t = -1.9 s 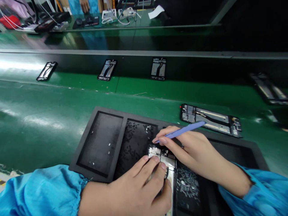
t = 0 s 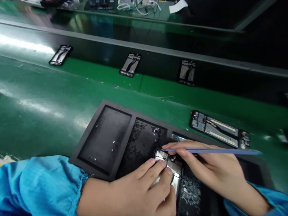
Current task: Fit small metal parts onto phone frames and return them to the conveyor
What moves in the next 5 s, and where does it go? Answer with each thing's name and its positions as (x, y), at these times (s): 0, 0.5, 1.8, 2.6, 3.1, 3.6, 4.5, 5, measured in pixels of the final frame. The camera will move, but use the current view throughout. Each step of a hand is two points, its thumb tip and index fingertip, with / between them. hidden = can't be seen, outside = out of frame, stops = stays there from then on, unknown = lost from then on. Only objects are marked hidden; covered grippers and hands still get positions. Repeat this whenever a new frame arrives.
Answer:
blue tweezers: (212, 151) (211, 153) (163, 146) (205, 136) (204, 152) (203, 150) (205, 147) (235, 137)
phone frame with black ribbon cable: (167, 182) (168, 182) (166, 188) (165, 193) (171, 209) (169, 202) stops
left hand: (168, 208)/(173, 187) (173, 212)/(174, 187) (166, 213)/(175, 187) outside/(174, 190) (158, 143)/(158, 146) (156, 150)/(161, 147) stops
right hand: (176, 149)/(169, 149) (176, 152)/(168, 149) (150, 148)/(143, 149) (178, 135)/(180, 134) (187, 145)/(203, 154) (191, 142)/(206, 151) (186, 144)/(189, 147) (226, 126)/(211, 131)

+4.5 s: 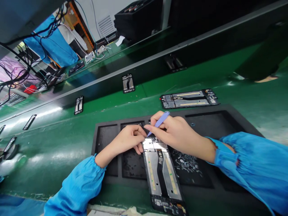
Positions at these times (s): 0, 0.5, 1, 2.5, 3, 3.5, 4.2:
blue tweezers: (158, 123) (166, 109) (164, 109) (187, 93) (195, 93) (186, 103) (166, 122)
phone frame with black ribbon cable: (162, 174) (163, 174) (164, 175) (122, 83) stops
phone frame with black ribbon cable: (128, 83) (128, 83) (128, 83) (128, 83) (141, 80) (154, 150) (161, 169)
left hand: (145, 140)/(146, 138) (144, 140)/(146, 138) (146, 141)/(146, 137) (126, 85)/(118, 78) (160, 74)/(141, 66) (145, 167)/(130, 153) (164, 152)/(156, 139)
right hand: (146, 127)/(153, 127) (153, 106)/(158, 111) (153, 106)/(155, 113) (184, 81)/(172, 96) (191, 83)/(176, 90) (168, 97)/(165, 106) (159, 122)/(157, 118)

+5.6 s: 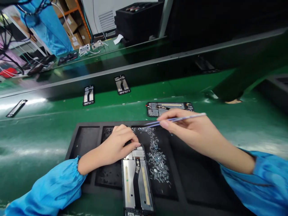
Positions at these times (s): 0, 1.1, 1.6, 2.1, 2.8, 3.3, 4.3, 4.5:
blue tweezers: (173, 119) (167, 126) (172, 117) (135, 128) (130, 129) (135, 119) (121, 138) (120, 140)
phone frame with black ribbon cable: (136, 182) (136, 170) (137, 173) (142, 173) (144, 173) (145, 172) (154, 170) (154, 170)
left hand: (139, 144)/(136, 146) (150, 204)/(152, 201) (154, 205)/(156, 185) (161, 201)/(150, 166) (151, 177)/(148, 162) (152, 179)/(147, 162) (155, 177)/(156, 167) (153, 177)/(152, 164)
right hand: (158, 120)/(158, 123) (155, 131)/(161, 136) (151, 123)/(156, 133) (122, 127)/(132, 139) (114, 133)/(128, 140) (122, 123)/(122, 126) (116, 143)/(110, 142) (116, 145)/(110, 144)

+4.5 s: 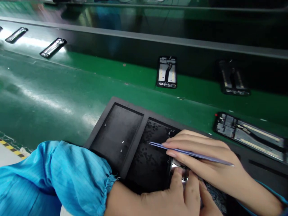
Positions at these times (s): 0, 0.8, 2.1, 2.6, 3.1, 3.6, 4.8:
blue tweezers: (191, 154) (196, 151) (254, 161) (249, 160) (256, 158) (262, 138) (254, 115)
phone frame with black ribbon cable: (184, 186) (184, 186) (160, 181) (157, 180) (156, 179) (151, 177) (155, 158)
left hand: (194, 203)/(193, 186) (197, 204)/(200, 189) (173, 147)/(173, 152) (176, 154)/(179, 155) (176, 155)/(178, 155) (179, 157)/(178, 154) (183, 199)/(172, 157)
right hand: (169, 151)/(165, 149) (173, 147)/(168, 144) (229, 160)/(211, 162) (228, 160)/(210, 163) (230, 154)/(214, 157) (239, 132)/(219, 135) (228, 104)/(240, 113)

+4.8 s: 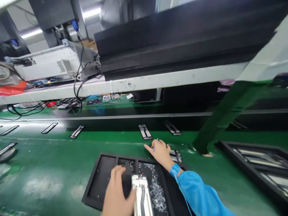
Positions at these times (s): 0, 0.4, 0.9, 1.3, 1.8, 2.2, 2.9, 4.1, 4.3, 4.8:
blue tweezers: (155, 146) (154, 164) (152, 197) (172, 199) (161, 184) (156, 182) (164, 180) (176, 185) (176, 182) (173, 171)
phone frame with black ribbon cable: (142, 197) (138, 191) (121, 123) (124, 125) (137, 127) stops
phone frame with black ribbon cable: (144, 131) (146, 129) (137, 192) (135, 196) (135, 198) (137, 194) (141, 194) (137, 186) stops
left hand: (134, 187)/(128, 171) (133, 198)/(127, 173) (126, 126)/(122, 122) (133, 134)/(132, 131) (141, 179)/(141, 178) (142, 180)/(141, 177) (142, 173)/(141, 175) (140, 175)/(138, 175) stops
right hand: (147, 144)/(152, 146) (143, 131)/(146, 129) (139, 209)/(141, 205) (161, 182)/(155, 184) (154, 178)/(153, 184) (151, 175)/(149, 175) (160, 175)/(156, 176) (166, 180)/(166, 181) (165, 177)/(167, 181) (162, 169)/(166, 177)

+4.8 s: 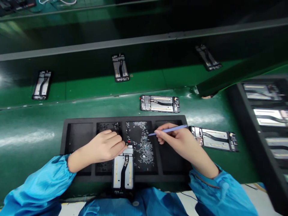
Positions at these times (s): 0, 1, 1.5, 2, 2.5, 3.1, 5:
blue tweezers: (168, 130) (134, 143) (132, 147) (132, 132) (130, 134) (140, 138) (235, 126)
phone frame with black ribbon cable: (124, 170) (117, 168) (120, 169) (123, 162) (125, 163) (114, 169) (127, 176)
phone frame with black ribbon cable: (214, 139) (214, 139) (214, 139) (214, 139) (214, 139) (214, 139) (197, 119)
left hand: (126, 147)/(122, 147) (110, 142)/(115, 146) (114, 143)/(118, 147) (133, 194)/(137, 185) (130, 186)/(139, 181) (111, 137)/(116, 139) (123, 146)/(120, 147)
right hand: (155, 131)/(156, 135) (123, 146)/(120, 144) (123, 148)/(121, 146) (122, 133)/(121, 134) (120, 135)/(120, 136) (124, 134)/(128, 144) (199, 125)/(219, 130)

